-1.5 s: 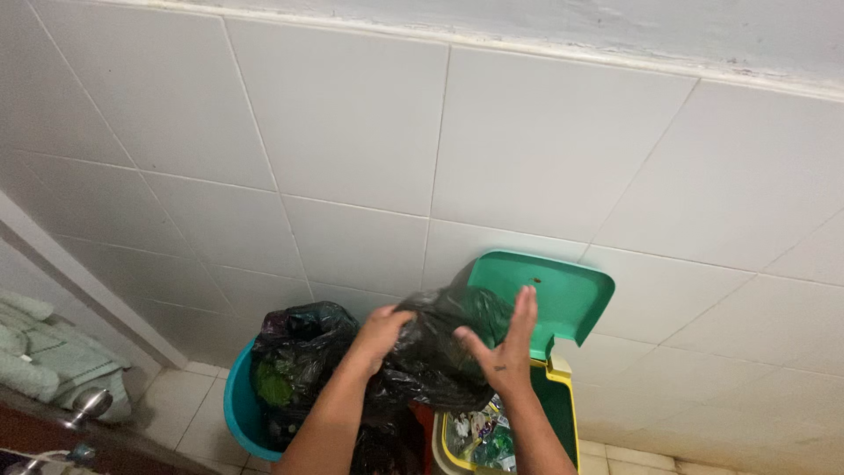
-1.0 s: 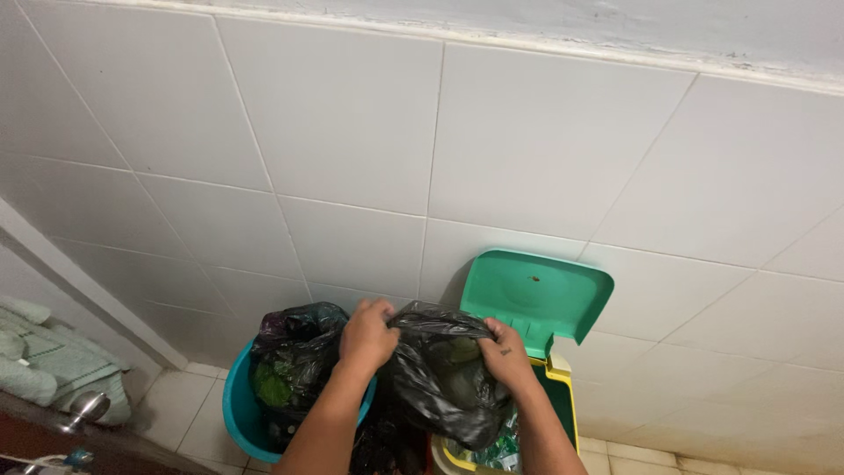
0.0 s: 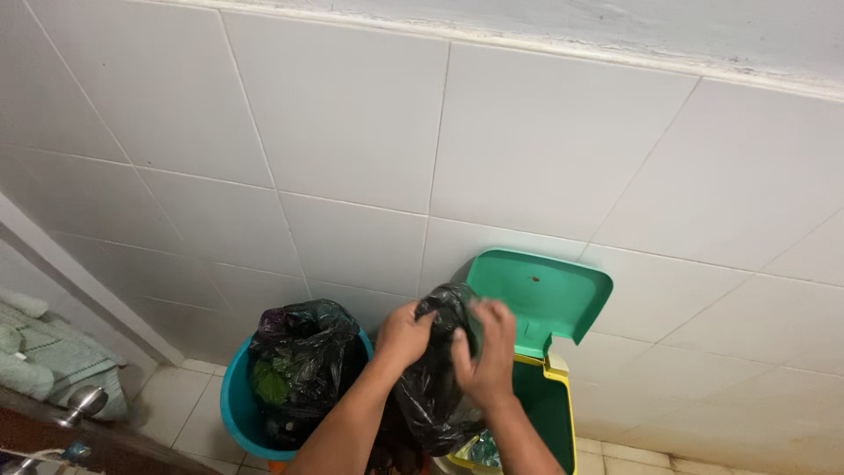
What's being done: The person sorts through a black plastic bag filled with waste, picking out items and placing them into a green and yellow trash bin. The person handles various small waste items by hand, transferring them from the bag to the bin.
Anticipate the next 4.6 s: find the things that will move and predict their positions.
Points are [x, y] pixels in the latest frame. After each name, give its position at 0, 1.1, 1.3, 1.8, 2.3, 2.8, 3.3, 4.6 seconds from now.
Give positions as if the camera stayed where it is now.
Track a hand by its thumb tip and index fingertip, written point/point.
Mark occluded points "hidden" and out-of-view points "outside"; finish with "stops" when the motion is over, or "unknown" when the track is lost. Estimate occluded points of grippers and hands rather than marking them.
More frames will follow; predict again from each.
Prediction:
black plastic bag: [438, 369] [455, 343] [452, 346] [435, 362] [437, 389] [439, 355] [440, 360] [420, 360]
left hand: [434, 312]/[432, 311] [409, 300]/[408, 300] [409, 302]/[410, 305] [426, 324]/[411, 299] [442, 339]/[423, 349] [395, 294]/[401, 304] [419, 307]/[421, 314] [397, 291]/[408, 294]
right hand: [462, 333]/[475, 309] [461, 387]/[480, 341] [452, 381]/[471, 354] [461, 337]/[465, 319] [457, 323]/[457, 311] [459, 401]/[442, 371] [459, 340]/[473, 323] [433, 425]/[442, 425]

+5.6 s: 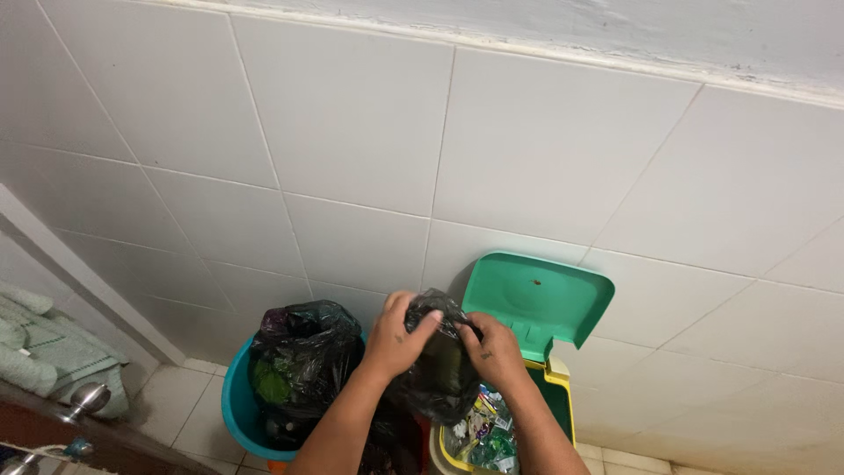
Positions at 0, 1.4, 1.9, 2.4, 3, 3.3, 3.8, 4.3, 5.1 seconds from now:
black plastic bag: [437, 359] [449, 347] [437, 388] [443, 359] [438, 355] [450, 355] [453, 353] [458, 351] [462, 347]
left hand: [436, 315]/[422, 298] [441, 317]/[413, 315] [429, 320]/[413, 323] [417, 310]/[403, 315] [423, 308]/[412, 316] [430, 313]/[418, 318] [428, 320]/[417, 322] [440, 331]/[426, 325] [450, 333]/[438, 325]
right hand: [463, 328]/[464, 324] [447, 392]/[470, 317] [459, 362]/[465, 348] [499, 341]/[509, 327] [480, 367]/[485, 363] [466, 398]/[467, 389] [450, 401]/[451, 380] [442, 346]/[429, 341] [435, 341]/[421, 333]

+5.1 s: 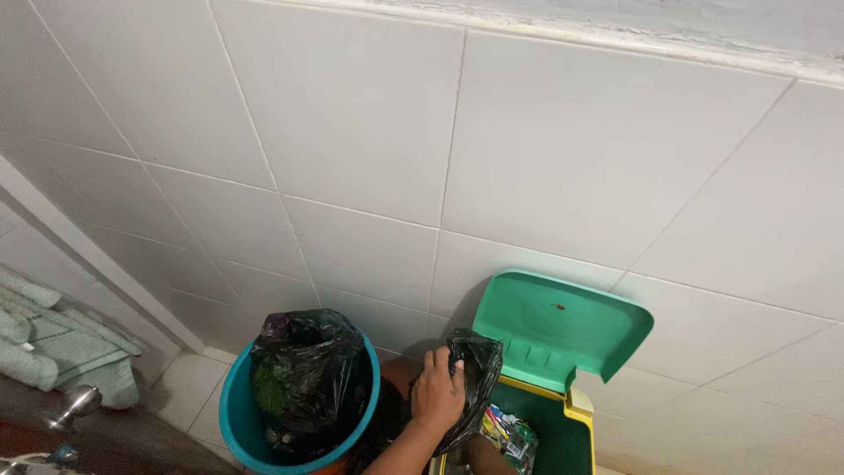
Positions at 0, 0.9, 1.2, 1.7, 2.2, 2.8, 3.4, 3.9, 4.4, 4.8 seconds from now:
black plastic bag: [472, 380] [469, 380] [470, 383] [470, 390] [469, 404] [471, 424] [464, 413] [454, 408] [463, 399] [470, 395]
crumpled whitish plastic wrapper: hidden hidden [467, 462] outside outside [527, 365] hidden hidden hidden hidden
left hand: [460, 363]/[447, 352] [456, 360]/[443, 349] [455, 359]/[443, 350] [448, 362]/[437, 348] [444, 365]/[433, 357] [454, 366]/[447, 358] [475, 377]/[469, 369] [452, 341]/[448, 335] [444, 354]/[441, 348] [451, 356]/[446, 350]
right hand: [445, 364]/[431, 353] [442, 382]/[432, 372] [470, 427]/[467, 419] [481, 435]/[490, 417] outside [555, 385]/[554, 378] [438, 390]/[433, 385] [412, 427]/[418, 417] [484, 378]/[505, 363] [525, 390]/[531, 389]

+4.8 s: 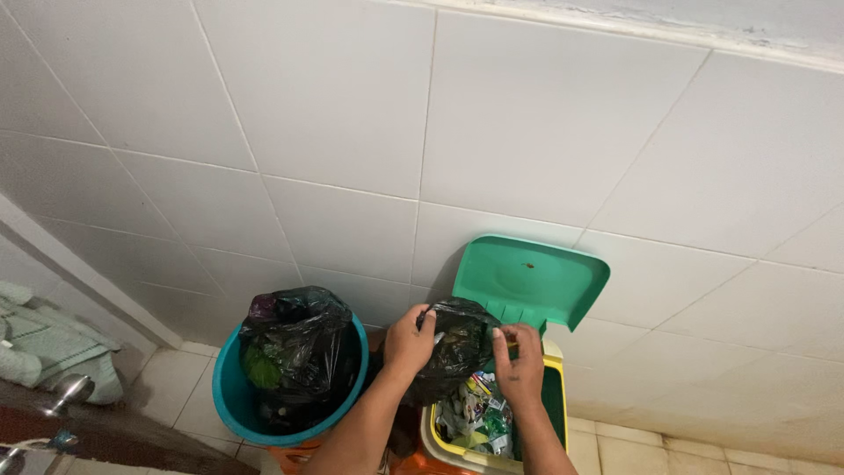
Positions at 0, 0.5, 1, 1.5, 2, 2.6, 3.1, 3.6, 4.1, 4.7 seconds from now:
small purple and yellow wrapper: [480, 384] [480, 384] [480, 384] hidden hidden hidden hidden hidden hidden [500, 358]
right hand: [498, 335]/[504, 335] [470, 376]/[503, 342] [468, 372]/[502, 336] [481, 389]/[515, 357] [480, 386]/[502, 355] [461, 397]/[468, 394] [446, 391]/[454, 394] [439, 378]/[448, 386] [467, 388]/[476, 403] [510, 351]/[510, 372]

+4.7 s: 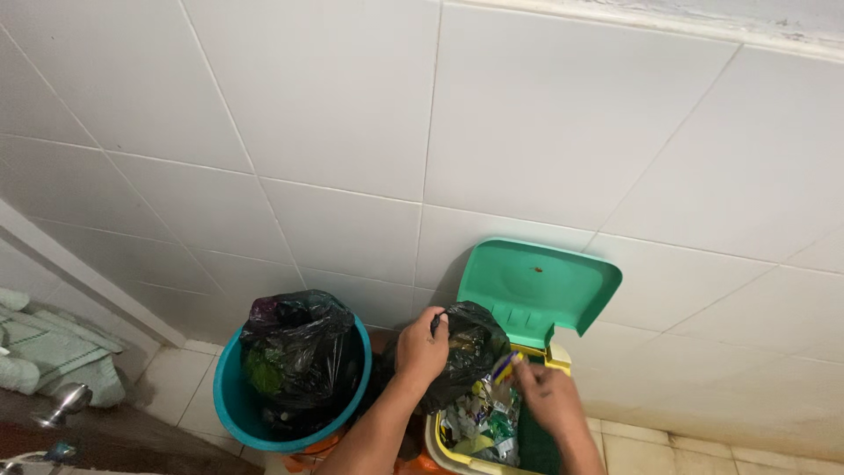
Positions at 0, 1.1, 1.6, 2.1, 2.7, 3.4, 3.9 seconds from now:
black plastic bag: [464, 350] [451, 353] [447, 370] [450, 351] [448, 363] [447, 351] [445, 351]
left hand: [445, 317]/[441, 310] [441, 311]/[436, 311] [466, 353]/[449, 323] [433, 320]/[421, 331] [435, 329]/[426, 337] [432, 325]/[424, 335] [434, 320]/[425, 327]
right hand: [516, 360]/[515, 381] [467, 344]/[477, 334] [469, 327]/[467, 322] [490, 348]/[502, 331] [477, 364]/[499, 344] [445, 382]/[445, 362] [430, 329]/[425, 315]

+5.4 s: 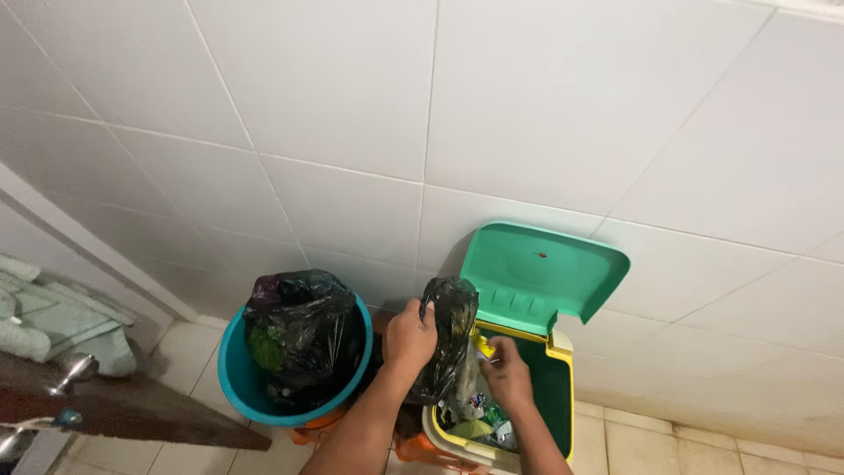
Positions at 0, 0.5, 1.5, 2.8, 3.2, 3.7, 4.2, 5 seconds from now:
black plastic bag: [446, 336] [449, 343] [440, 339] [442, 349] [433, 367] [415, 385] [439, 356] [438, 370]
clear wrapper with yellow label: [475, 365] [503, 346] hidden hidden hidden hidden hidden hidden
left hand: [430, 308]/[422, 320] [437, 311]/[425, 319] [444, 306]/[434, 315] [445, 301]/[436, 305] [443, 313]/[425, 308] [426, 286]/[433, 274] [422, 352]/[413, 350] [463, 376]/[452, 287]
right hand: [481, 362]/[492, 344] [512, 355]/[518, 345] [406, 340]/[410, 317] [430, 353]/[454, 306] [473, 325]/[470, 319] [422, 344]/[429, 313] [475, 295]/[482, 292] [465, 329]/[456, 309]

